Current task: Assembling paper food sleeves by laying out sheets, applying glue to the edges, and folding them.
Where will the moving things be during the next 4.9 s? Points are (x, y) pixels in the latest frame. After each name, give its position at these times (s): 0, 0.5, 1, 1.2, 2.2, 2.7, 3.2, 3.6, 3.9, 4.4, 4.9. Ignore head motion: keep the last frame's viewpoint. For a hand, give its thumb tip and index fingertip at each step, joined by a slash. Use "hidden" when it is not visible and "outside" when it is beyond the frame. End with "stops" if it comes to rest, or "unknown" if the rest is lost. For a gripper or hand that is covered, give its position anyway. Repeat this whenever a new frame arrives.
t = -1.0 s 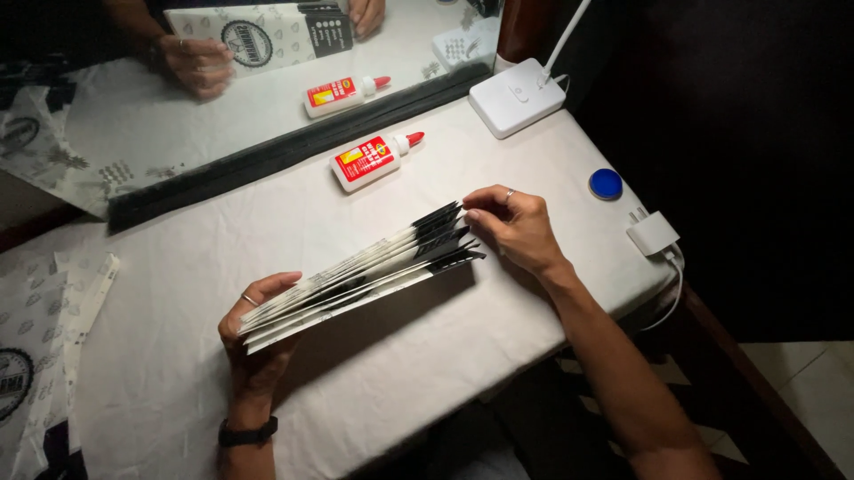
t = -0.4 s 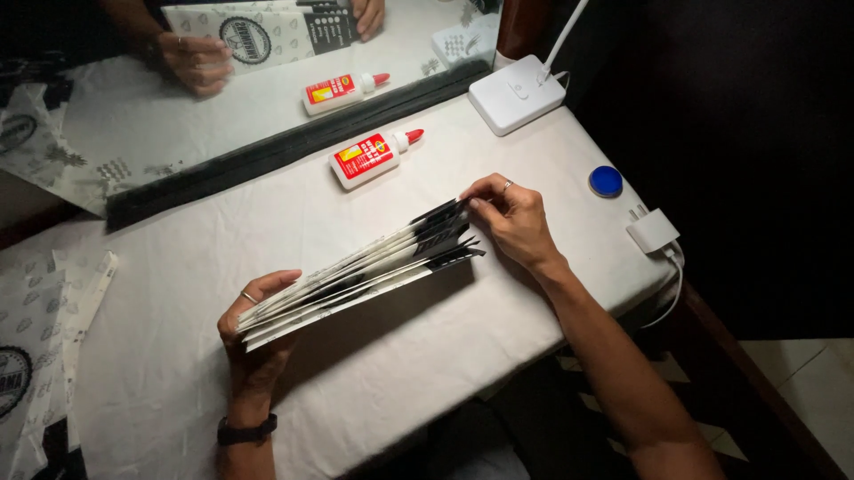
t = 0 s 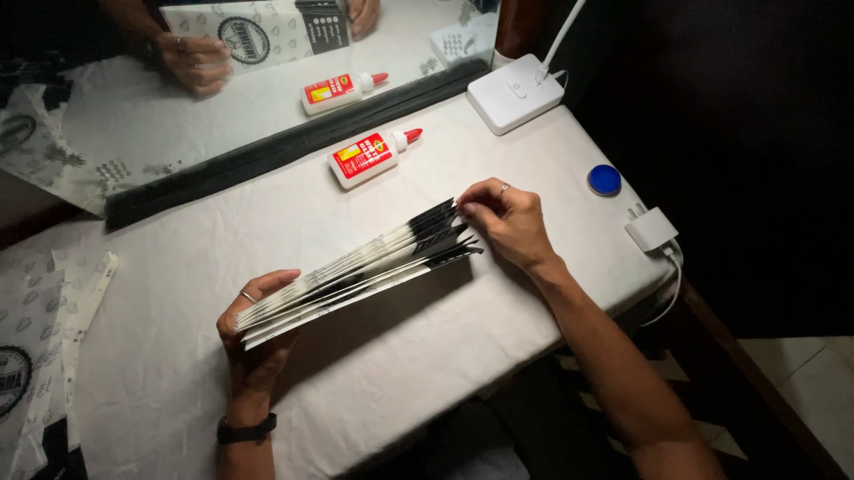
stack of black and white printed paper sleeves: (355, 276) (356, 276) (353, 272) (353, 272) (352, 269) (354, 272) (356, 287) (356, 277) (382, 320) outside outside
left hand: (311, 309)/(293, 278) (309, 310)/(294, 276) (314, 300)/(299, 282) (316, 299)/(300, 282) (322, 299)/(301, 283) (319, 299)/(303, 283) (310, 307)/(306, 287) (319, 304)/(293, 291) (308, 340)/(228, 298) outside outside
right hand: (465, 206)/(461, 204) (460, 207)/(447, 200) (484, 211)/(452, 181) (467, 263)/(450, 188) (461, 233)/(457, 205) (457, 238)/(453, 220) (462, 254)/(450, 191) (463, 237)/(461, 229) (500, 279)/(501, 251) outside outside

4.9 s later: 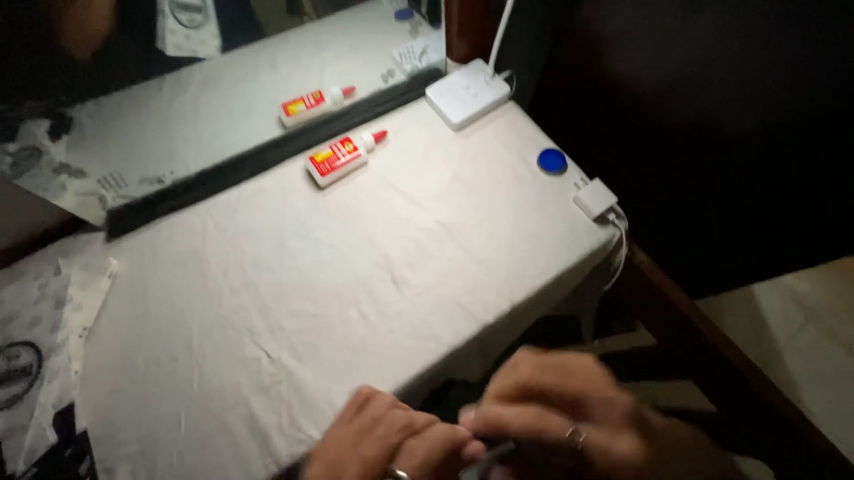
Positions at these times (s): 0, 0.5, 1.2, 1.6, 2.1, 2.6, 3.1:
stack of black and white printed paper sleeves: (483, 461) (385, 428) (358, 409) (417, 366) (379, 325) (359, 232) (231, 283)
left hand: (480, 440)/(459, 445) (380, 465)/(370, 440) (430, 443)/(422, 439) (329, 429)/(349, 377) (325, 386)/(312, 325) (372, 339)/(313, 321) (253, 385)/(233, 360)
right hand: (501, 470)/(475, 421) (518, 414)/(518, 408) (456, 458)/(430, 415) (574, 309)/(551, 291) (461, 295)/(447, 244) (476, 286)/(477, 268) (388, 371)/(380, 345)

